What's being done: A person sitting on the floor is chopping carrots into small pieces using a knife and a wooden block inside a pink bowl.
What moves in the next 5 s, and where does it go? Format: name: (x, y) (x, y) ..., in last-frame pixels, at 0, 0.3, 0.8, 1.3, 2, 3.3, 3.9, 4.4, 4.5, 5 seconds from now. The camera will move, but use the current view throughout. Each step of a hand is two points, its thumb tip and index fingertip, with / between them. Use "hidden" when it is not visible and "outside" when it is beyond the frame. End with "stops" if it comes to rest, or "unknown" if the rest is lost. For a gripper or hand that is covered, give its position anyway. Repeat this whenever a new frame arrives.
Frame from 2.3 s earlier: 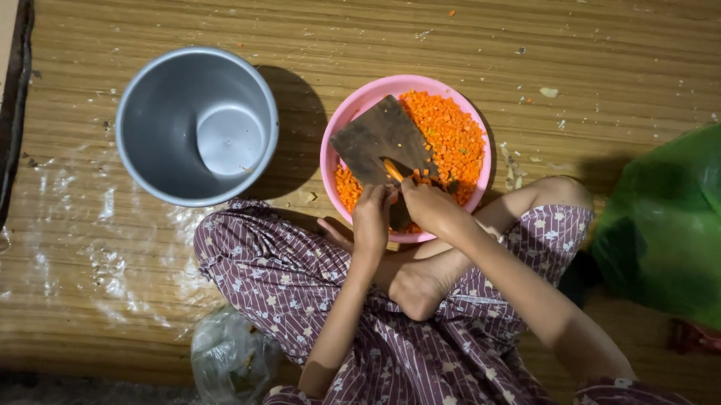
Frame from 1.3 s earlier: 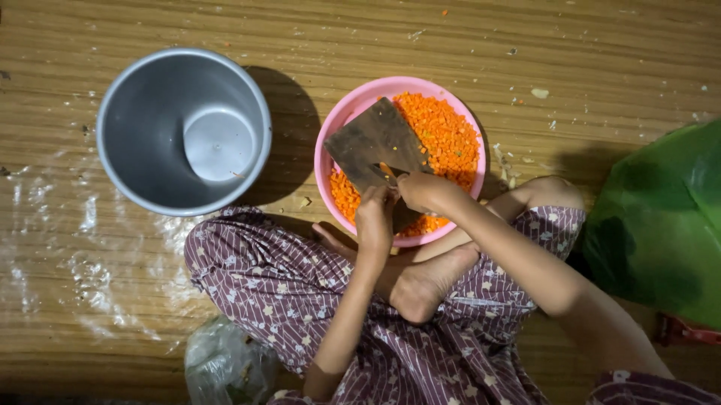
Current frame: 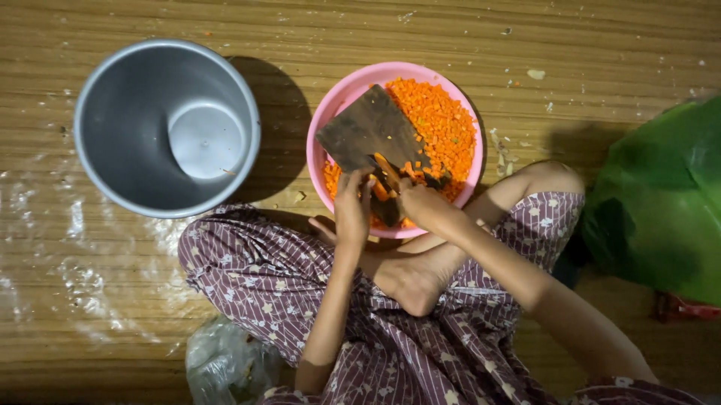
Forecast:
kitchen knife: (389, 174) (398, 169) (396, 167) (399, 160) (385, 169) (369, 167) (358, 162) (360, 165) (357, 165) (365, 163)
short carrot piece: (379, 189) (374, 188) (390, 177) (395, 175) stops
left hand: (373, 181)/(372, 171) (365, 196)/(358, 202) (398, 177)/(390, 182) (412, 177)/(399, 181) (364, 180)/(360, 188) (366, 180)/(364, 176) (358, 179)/(359, 177) stops
right hand: (407, 208)/(406, 204) (411, 203)/(416, 195) (420, 197)/(412, 186) (425, 199)/(414, 184) (404, 197)/(406, 195) (384, 201)/(380, 196) (370, 192)/(371, 198) (379, 195)/(376, 192) (378, 199)/(374, 195) (374, 189)/(382, 187)

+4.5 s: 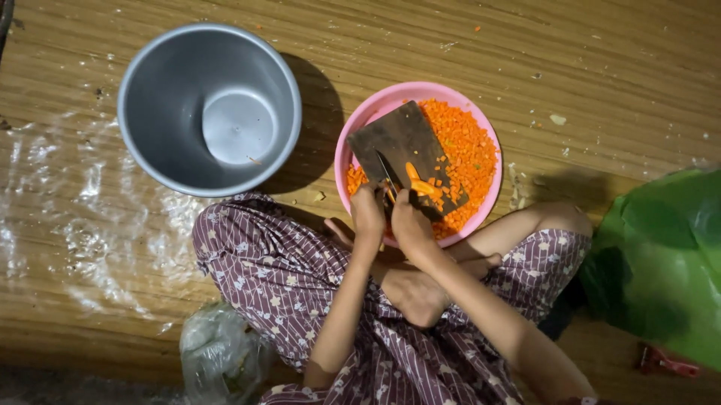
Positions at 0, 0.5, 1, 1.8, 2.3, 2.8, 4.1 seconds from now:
kitchen knife: (391, 175) (397, 175) (414, 183) (402, 170) (391, 171) stops
left hand: (383, 189)/(385, 187) (385, 189)/(384, 187) (402, 202)/(397, 194) (388, 193)/(393, 194) stops
right hand: (406, 211)/(401, 207) (402, 201)/(408, 200) (425, 218)/(428, 201) (417, 203)/(414, 196) (404, 204)/(400, 196) (402, 199)/(397, 194) (393, 203)/(400, 197)

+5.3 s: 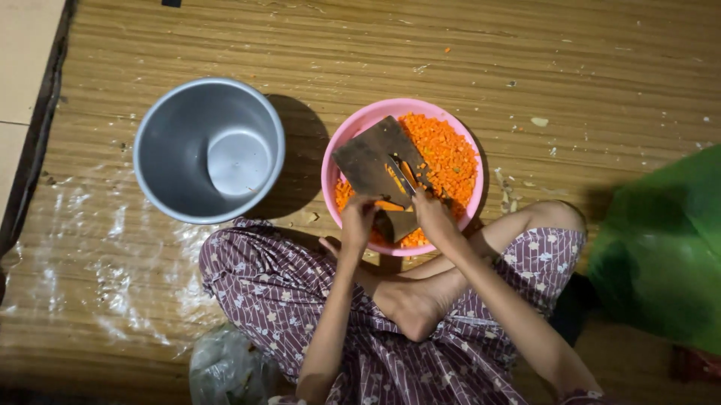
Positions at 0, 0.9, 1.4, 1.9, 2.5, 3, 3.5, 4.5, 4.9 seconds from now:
kitchen knife: (403, 178) (380, 184) (375, 182) (375, 186) (373, 188) (366, 182) (398, 185) (387, 188) (383, 183)
carrot piece cut into strips: (389, 206) (385, 201) (383, 199) (383, 201) (382, 201) (380, 193) (387, 202) (390, 202) (388, 196)
left hand: (381, 209)/(380, 201) (381, 192)/(379, 190) (378, 191)/(378, 189) (377, 193)/(376, 190) (376, 192)/(374, 190) (375, 193)/(374, 190) (376, 198)/(375, 196) (382, 197)/(381, 198) (383, 194)/(380, 194)
right hand: (409, 202)/(411, 200) (397, 212)/(392, 211) (398, 214)/(389, 209) (398, 211)/(394, 204) (395, 219)/(388, 213) (388, 211)/(381, 207) (400, 212)/(407, 203) (399, 217)/(403, 212) (394, 211)/(399, 207)

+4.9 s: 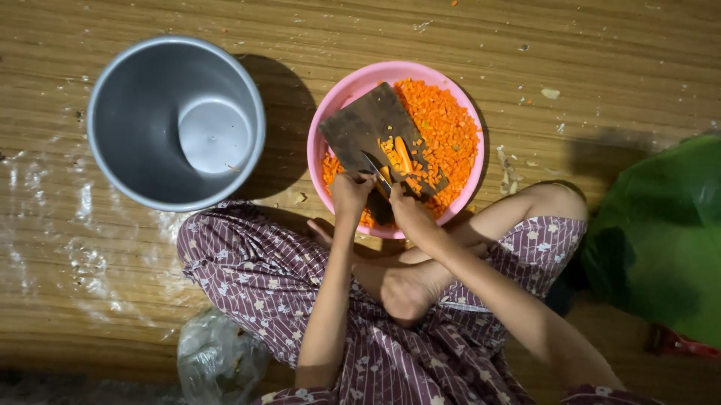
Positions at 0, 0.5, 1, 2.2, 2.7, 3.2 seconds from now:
kitchen knife: (377, 171) (402, 164) (395, 170) (395, 182) (411, 169) (467, 178)
left hand: (377, 181)/(374, 180) (376, 183)/(373, 183) (385, 176)/(379, 176) (382, 197)/(362, 189) (409, 202)/(366, 181) (408, 200)/(407, 196)
right hand: (389, 204)/(395, 198) (404, 200)/(406, 193) (404, 211)/(402, 208) (404, 216)/(408, 203) (415, 209)/(425, 186) (463, 214)/(472, 194)

